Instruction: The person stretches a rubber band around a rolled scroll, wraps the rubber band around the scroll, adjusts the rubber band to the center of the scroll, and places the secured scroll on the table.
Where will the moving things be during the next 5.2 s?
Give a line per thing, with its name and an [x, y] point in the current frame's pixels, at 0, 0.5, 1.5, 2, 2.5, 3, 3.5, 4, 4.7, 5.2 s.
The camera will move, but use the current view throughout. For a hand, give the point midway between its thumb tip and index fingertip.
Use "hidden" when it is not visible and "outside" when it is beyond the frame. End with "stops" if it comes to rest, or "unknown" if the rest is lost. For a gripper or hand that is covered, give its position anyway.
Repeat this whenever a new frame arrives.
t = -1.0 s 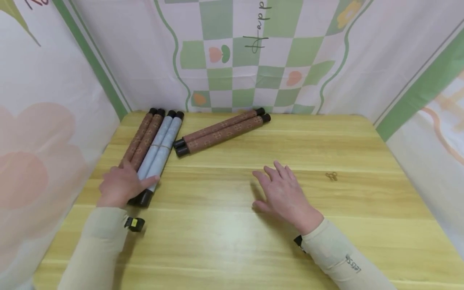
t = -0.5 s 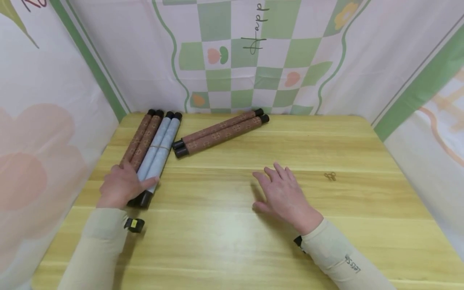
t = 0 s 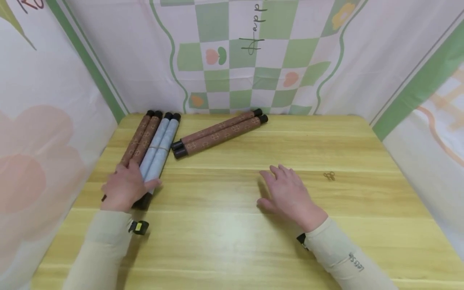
thin tan rubber band: [329, 176] [329, 176] hidden hidden [287, 169] [250, 170] [246, 181] [247, 175] [240, 179] [240, 181]
left hand: [157, 172] [182, 166] [223, 178] [229, 181] [238, 179] [253, 171] [257, 174] [252, 176] [247, 173] [248, 176]
right hand: [270, 186] [301, 172] [341, 182] [340, 182] [299, 169] [265, 172] [257, 178] [259, 173] [250, 176] [253, 181]

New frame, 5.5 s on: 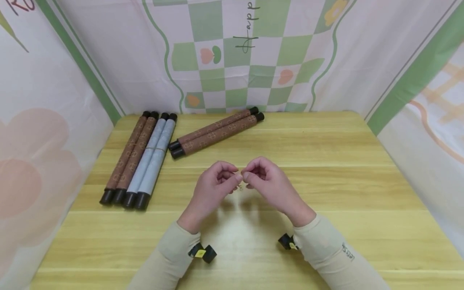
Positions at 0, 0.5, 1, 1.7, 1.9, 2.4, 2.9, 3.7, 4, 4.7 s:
brown patterned rolled scroll: [216, 132] [216, 132] [216, 132] [216, 132] [216, 132] [216, 132] [217, 132] [217, 132] [217, 134] [221, 142]
thin tan rubber band: [241, 180] [245, 174] [241, 175] [251, 171] [251, 170] [258, 162] [255, 164] [252, 168] stops
left hand: [249, 175] [247, 173] [241, 165] [255, 172] [257, 172] [239, 148] [223, 135] [214, 139] [214, 142] [217, 151]
right hand: [255, 173] [260, 169] [260, 171] [273, 157] [270, 155] [268, 155] [266, 159] [261, 162] stops

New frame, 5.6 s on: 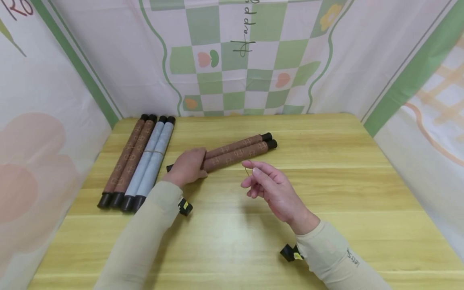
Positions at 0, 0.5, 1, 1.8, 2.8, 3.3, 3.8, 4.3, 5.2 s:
brown patterned rolled scroll: [223, 156] [224, 165] [225, 167] [224, 169] [223, 163] [215, 169] [210, 173] [216, 176] [218, 180]
thin tan rubber band: [247, 172] [248, 172] [248, 172] [247, 173] [250, 172] [262, 165] [284, 152] [278, 162] [269, 171]
left hand: [216, 166] [216, 175] [219, 175] [240, 170] [241, 163] [231, 168] [224, 172] [228, 176] [235, 181]
right hand: [257, 167] [257, 167] [257, 168] [255, 169] [258, 168] [273, 158] [288, 150] [282, 162] [276, 170]

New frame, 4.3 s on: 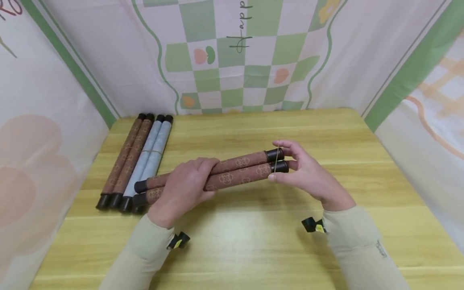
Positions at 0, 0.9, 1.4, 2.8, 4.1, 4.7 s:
thin tan rubber band: [276, 160] [267, 170] [259, 171] [255, 165] [250, 167] [256, 167]
left hand: [226, 175] [233, 180] [247, 176] [247, 167] [240, 167] [238, 163]
right hand: [281, 160] [275, 169] [280, 154] [269, 169] [260, 190] [271, 192]

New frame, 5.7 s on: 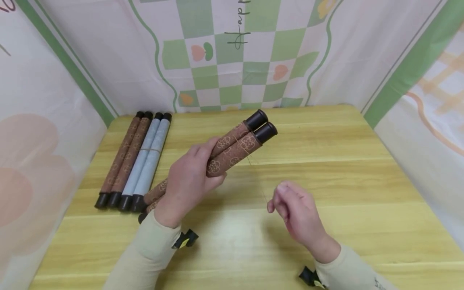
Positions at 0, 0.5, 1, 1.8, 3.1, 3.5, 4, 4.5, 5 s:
brown patterned rolled scroll: [208, 165] [217, 170] [215, 178] [208, 181] [208, 180] [205, 185] [204, 187] [202, 187] [206, 191]
thin tan rubber band: [251, 164] [263, 168] [269, 178] [268, 173] [262, 162] [265, 166] [261, 171] [262, 177] hidden
left hand: [230, 156] [237, 165] [236, 173] [240, 177] [236, 170] [241, 172] [241, 177] [239, 177] [242, 185]
right hand: [288, 199] [300, 164] [294, 153] [272, 168] [288, 169] [277, 162] [277, 157] [273, 178] [274, 187]

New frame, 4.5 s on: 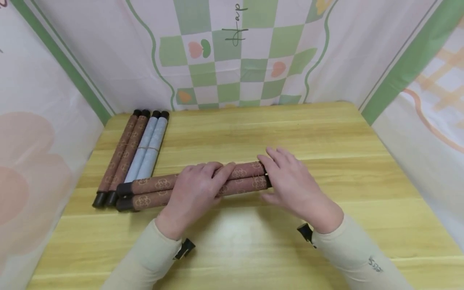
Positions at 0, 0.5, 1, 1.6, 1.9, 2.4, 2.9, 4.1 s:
brown patterned rolled scroll: [201, 185] [204, 190] [206, 190] [211, 192] [212, 192] [214, 191] [220, 187] [223, 188]
left hand: [238, 175] [240, 183] [241, 184] [243, 186] [245, 185] [243, 186] [222, 185] [223, 188]
right hand: [271, 175] [273, 185] [267, 185] [254, 183] [252, 183] [266, 179] [273, 184] [263, 186]

